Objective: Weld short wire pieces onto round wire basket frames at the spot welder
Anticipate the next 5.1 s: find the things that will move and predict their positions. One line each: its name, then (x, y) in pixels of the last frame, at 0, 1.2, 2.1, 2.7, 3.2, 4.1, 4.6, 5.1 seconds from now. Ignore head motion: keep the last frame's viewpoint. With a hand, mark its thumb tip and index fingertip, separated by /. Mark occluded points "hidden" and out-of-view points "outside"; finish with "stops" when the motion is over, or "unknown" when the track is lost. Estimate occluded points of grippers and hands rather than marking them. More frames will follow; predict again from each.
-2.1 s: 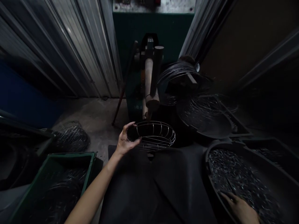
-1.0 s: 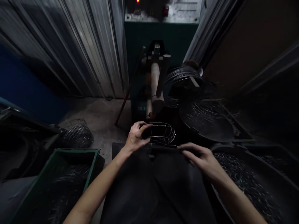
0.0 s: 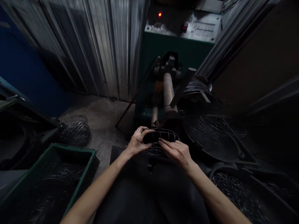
round wire basket frame: (159, 143) (156, 137) (155, 144) (162, 143) (159, 146) (160, 142) (160, 137) (158, 136)
left hand: (151, 143)/(154, 131) (144, 141)/(141, 123) (145, 144)/(144, 132) (152, 144)/(157, 133) (150, 147)/(156, 135) (150, 143)/(152, 131) (149, 138)/(152, 127) (147, 138)/(146, 123)
right hand: (165, 144)/(158, 142) (184, 158)/(178, 148) (247, 223)/outside (192, 175)/(191, 174) (169, 148)/(160, 140) (166, 144)/(157, 141) (165, 139)/(157, 137) (186, 159)/(180, 151)

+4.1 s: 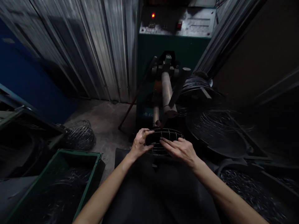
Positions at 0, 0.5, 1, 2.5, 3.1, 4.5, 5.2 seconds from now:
round wire basket frame: (163, 142) (163, 137) (160, 136) (171, 145) (167, 150) (162, 136) (158, 136)
left hand: (153, 143)/(154, 132) (152, 138)/(154, 127) (150, 138)/(147, 124) (161, 146)/(160, 134) (159, 152)/(164, 139) (153, 139)/(156, 127) (144, 141)/(139, 127)
right hand: (169, 144)/(159, 142) (168, 139)/(159, 137) (190, 158)/(183, 151) (230, 200)/(228, 196) (170, 151)/(166, 142) (166, 137)/(159, 136) (227, 205)/(228, 207)

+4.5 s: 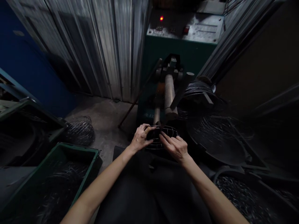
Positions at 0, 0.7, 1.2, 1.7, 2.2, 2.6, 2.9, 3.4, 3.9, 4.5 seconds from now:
round wire basket frame: (162, 138) (157, 137) (163, 155) (163, 150) (164, 153) (162, 151) (161, 150) (160, 142) (161, 138) (162, 143)
left hand: (152, 139)/(156, 128) (143, 141)/(140, 126) (146, 152)/(146, 138) (148, 149)/(155, 137) (151, 152)/(160, 140) (149, 151)/(157, 139) (148, 149)/(156, 137) (148, 142)/(153, 131) (146, 139)/(152, 128) (148, 145)/(149, 131)
right hand: (165, 138)/(158, 137) (221, 211)/(221, 213) unknown

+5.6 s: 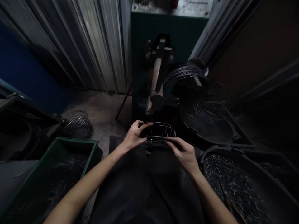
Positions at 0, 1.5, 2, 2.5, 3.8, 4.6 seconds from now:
round wire basket frame: (157, 134) (152, 122) (150, 127) (155, 151) (153, 127) (153, 126)
short wire piece: (163, 138) (151, 117) hidden hidden hidden hidden
left hand: (145, 135)/(152, 123) (140, 126)/(144, 113) (138, 131)/(134, 117) (144, 150)/(148, 137) (145, 129)/(146, 118) (143, 129)/(146, 118)
right hand: (169, 143)/(166, 139) (157, 126)/(149, 123) (205, 182)/(209, 188) (222, 186)/(222, 186) (156, 129)/(149, 127) (155, 129)/(146, 124)

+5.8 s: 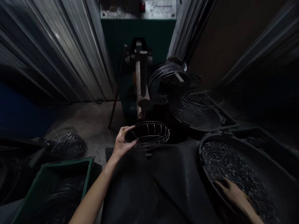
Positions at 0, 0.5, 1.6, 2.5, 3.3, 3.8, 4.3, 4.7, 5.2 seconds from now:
round wire basket frame: (147, 134) (147, 136) (146, 133) (144, 126) (145, 136) (144, 135) (152, 137) (146, 137) (146, 131)
short wire piece: hidden (182, 172) (143, 129) (141, 121) hidden hidden hidden hidden hidden
left hand: (136, 138)/(134, 127) (137, 138)/(135, 127) (139, 137)/(138, 124) (137, 131)/(137, 119) (133, 141)/(122, 127) (134, 139)/(130, 128) (142, 142)/(146, 129) (137, 141)/(140, 127) (138, 134)/(138, 122)
right hand: (217, 178)/(219, 180) (191, 171)/(187, 168) (149, 133)/(141, 133) (148, 128)/(141, 128) (210, 175)/(211, 177) (233, 179)/(232, 182) (156, 141)/(150, 136) (153, 138)/(142, 135) (151, 131)/(140, 131)

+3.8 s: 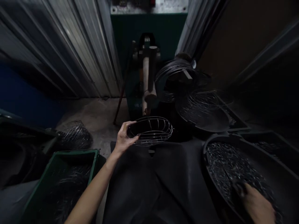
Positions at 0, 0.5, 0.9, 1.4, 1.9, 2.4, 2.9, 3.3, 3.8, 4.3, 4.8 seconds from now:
round wire basket frame: (149, 131) (157, 133) (151, 132) (151, 126) (152, 122) (147, 128) (154, 132) (153, 131) stops
short wire piece: hidden hidden hidden hidden hidden hidden hidden hidden (158, 134) (153, 128) (162, 141)
left hand: (139, 134)/(136, 123) (146, 137)/(151, 124) (142, 135)/(145, 122) (143, 129)/(143, 117) (141, 127)/(141, 114) (142, 132)/(134, 118) (145, 134)/(141, 123) (145, 134)/(144, 123) (146, 136)/(149, 124) (144, 135)/(145, 123) (145, 135)/(146, 124)
right hand: (238, 182)/(237, 185) (160, 137)/(155, 131) (158, 134)/(147, 130) (156, 127)/(146, 126) (152, 125)/(145, 123) (220, 172)/(220, 168) (234, 180)/(233, 178) (201, 171)/(195, 168) (165, 137)/(160, 134) (161, 135)/(155, 131) (168, 143)/(165, 141)

